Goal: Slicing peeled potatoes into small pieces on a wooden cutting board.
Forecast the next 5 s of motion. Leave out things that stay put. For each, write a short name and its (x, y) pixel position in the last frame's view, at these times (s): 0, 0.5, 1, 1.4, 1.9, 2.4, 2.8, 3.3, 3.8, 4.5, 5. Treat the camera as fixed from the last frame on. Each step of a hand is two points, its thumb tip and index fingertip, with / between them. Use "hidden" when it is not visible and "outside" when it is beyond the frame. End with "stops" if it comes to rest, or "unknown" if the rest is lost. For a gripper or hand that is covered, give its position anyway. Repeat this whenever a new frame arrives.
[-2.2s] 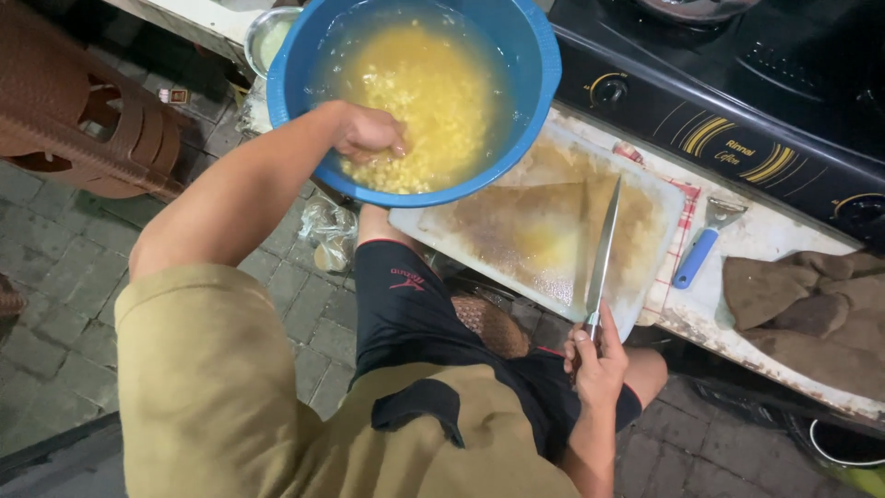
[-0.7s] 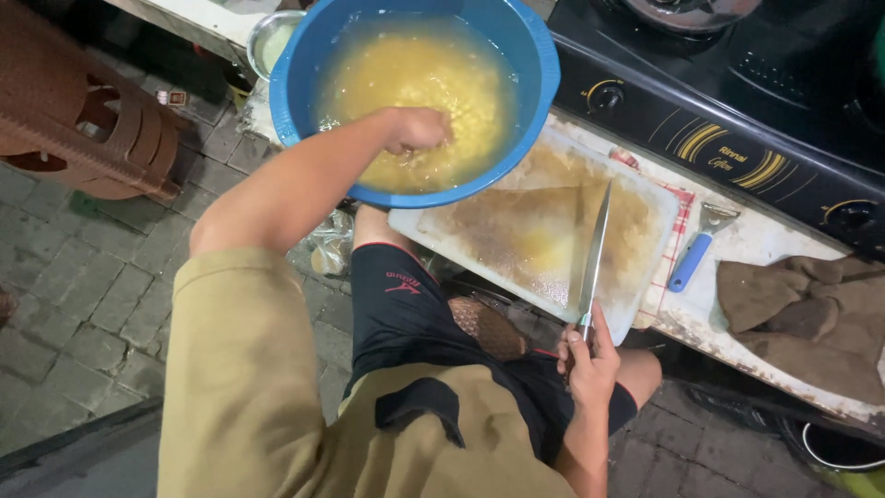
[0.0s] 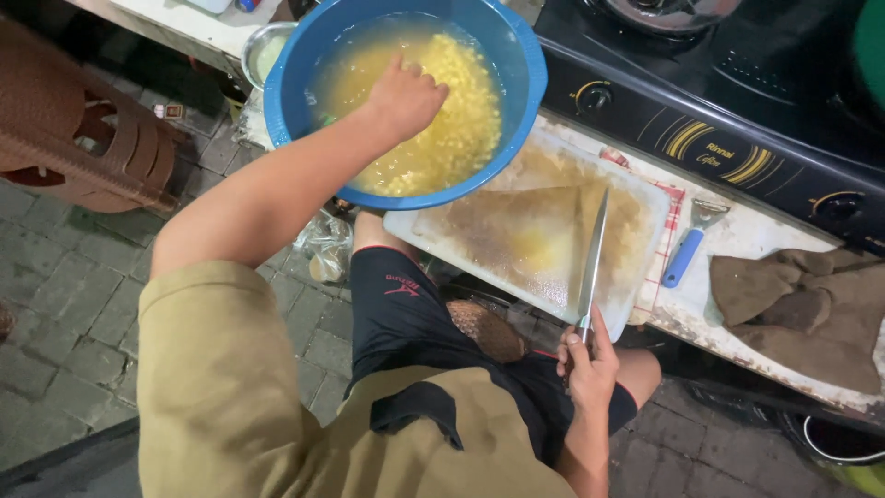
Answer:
large kitchen knife: (592, 270) (600, 270) (615, 274) (613, 271) (584, 272) (568, 261) (566, 234) (569, 245) (561, 223) (559, 254) (560, 253)
peeled potato slice: hidden hidden (481, 64) (571, 244) (557, 267) (555, 264) (556, 260) (551, 263) (551, 258) (556, 264) (558, 263)
left hand: (426, 101)/(432, 97) (386, 89)/(403, 59) (462, 88)/(491, 29) (572, 261)/(572, 236) (546, 283)/(557, 268) (554, 285)/(555, 270) (555, 283)/(555, 267) (550, 284)/(554, 269) stops
right hand: (572, 336)/(597, 302) (579, 338)/(603, 306) (593, 338)/(619, 310) (597, 338)/(625, 308) (576, 342)/(593, 305) (564, 339)/(574, 302) (563, 308)/(573, 271) (567, 320)/(578, 283) (556, 295)/(567, 260) (556, 324)/(568, 287) (557, 324)/(568, 285)

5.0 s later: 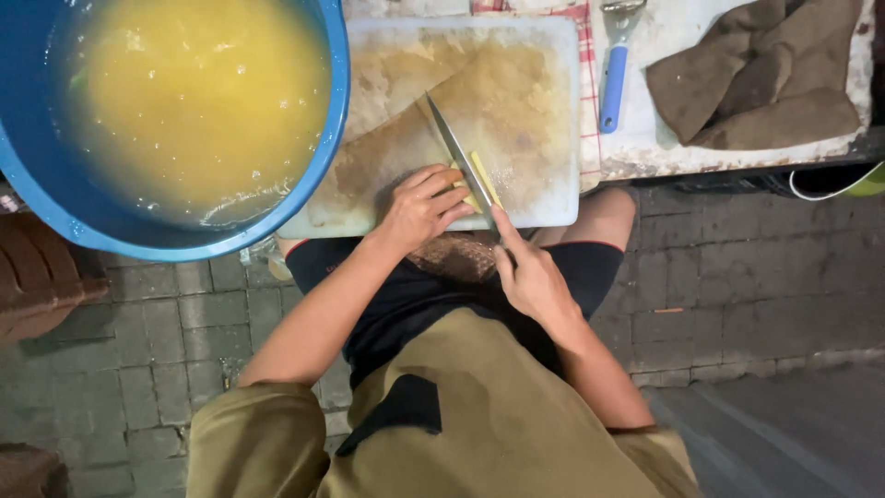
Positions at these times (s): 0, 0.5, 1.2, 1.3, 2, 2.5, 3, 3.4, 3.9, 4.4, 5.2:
large kitchen knife: (470, 176) (462, 177) (521, 162) (538, 160) (495, 169) (492, 170) (491, 140) (485, 135) (479, 134) (475, 141) (462, 129)
left hand: (475, 205)/(467, 195) (465, 200)/(461, 201) (468, 205)/(485, 167) (470, 204)/(498, 172) (460, 205)/(449, 173) (460, 201)/(450, 175) (475, 205)/(470, 183) (475, 206)/(470, 182) (477, 203)/(472, 180) stops
right hand: (502, 254)/(494, 208) (497, 256)/(490, 211) (531, 246)/(541, 205) (538, 245)/(554, 205) (515, 259)/(513, 212) (512, 259)/(514, 209) (516, 226)/(510, 169) (513, 216)/(507, 162) (506, 219)/(499, 160) (503, 225)/(497, 169) (483, 215)/(481, 156)

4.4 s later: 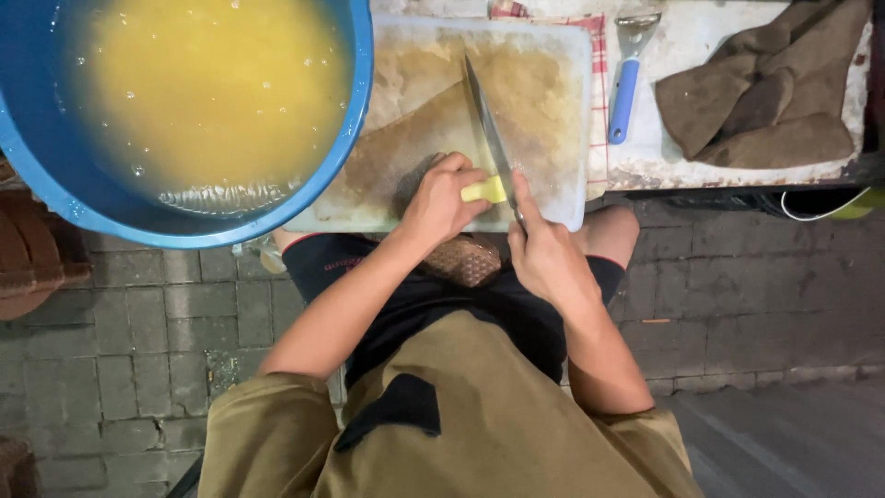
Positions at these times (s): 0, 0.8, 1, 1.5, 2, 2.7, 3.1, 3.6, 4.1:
large kitchen knife: (495, 147) (483, 134) (486, 150) (479, 144) (474, 153) (458, 135) (456, 140) (449, 141) (450, 151)
peeled potato slice: (483, 191) (480, 190) (479, 191) (481, 192) (486, 188) (491, 184) stops
left hand: (485, 203)/(484, 182) (479, 203)/(483, 177) (474, 211)/(476, 182) (476, 202)/(478, 190) (468, 205)/(472, 188) (464, 201)/(467, 190) (457, 198)/(464, 192) stops
right hand: (518, 232)/(515, 176) (499, 221)/(499, 161) (504, 237)/(503, 174) (498, 230)/(496, 166) (489, 241)/(491, 177) (471, 220)/(476, 160) (472, 226)/(477, 167) (467, 226)/(468, 163) (470, 229)/(484, 173)

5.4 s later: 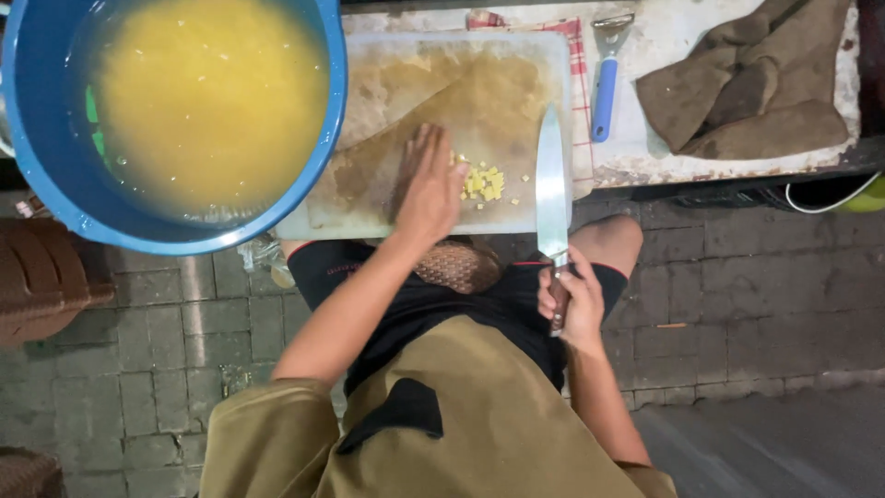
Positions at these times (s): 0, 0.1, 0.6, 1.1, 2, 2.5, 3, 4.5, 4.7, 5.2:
large kitchen knife: (552, 214) (535, 205) (467, 131) (399, 125) (511, 163) (479, 183) (475, 189) (475, 181) stops
left hand: (467, 161)/(448, 130) (492, 168)/(464, 129) (490, 159)/(475, 122) (370, 90)/(321, 36) (148, 83)/(127, 99) (188, 108)/(200, 128) (207, 19)/(237, 46) (135, 10)/(140, 35) outside/(161, 4) (190, 4)/(234, 28)
right hand: (562, 273)/(563, 245) (542, 266)/(545, 238) (475, 244)/(485, 215) (419, 244)/(427, 181) (527, 249)/(538, 202) (505, 260)/(512, 213) (499, 267)/(504, 219) (499, 258)/(504, 215) (497, 260)/(503, 215) (491, 251)/(497, 206)

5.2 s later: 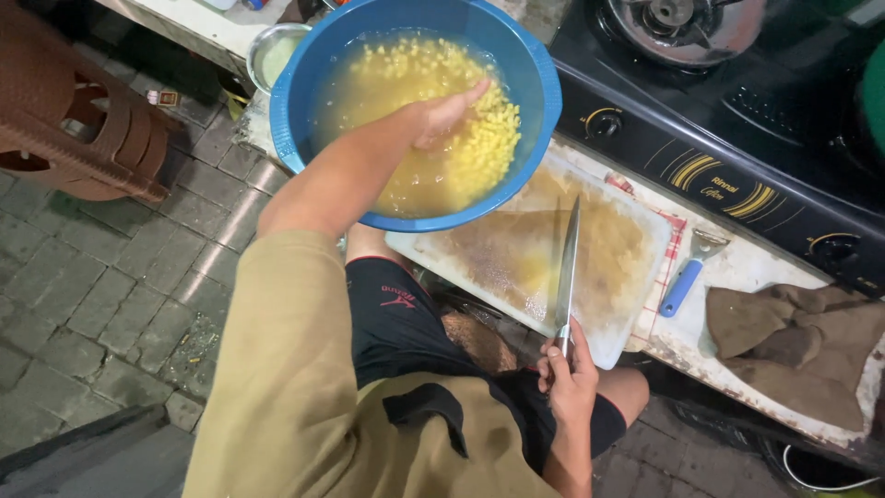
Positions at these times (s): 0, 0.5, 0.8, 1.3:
left hand: (487, 76)/(475, 96) (483, 163)/(468, 126) (406, 126)/(410, 95) (380, 127)/(379, 118)

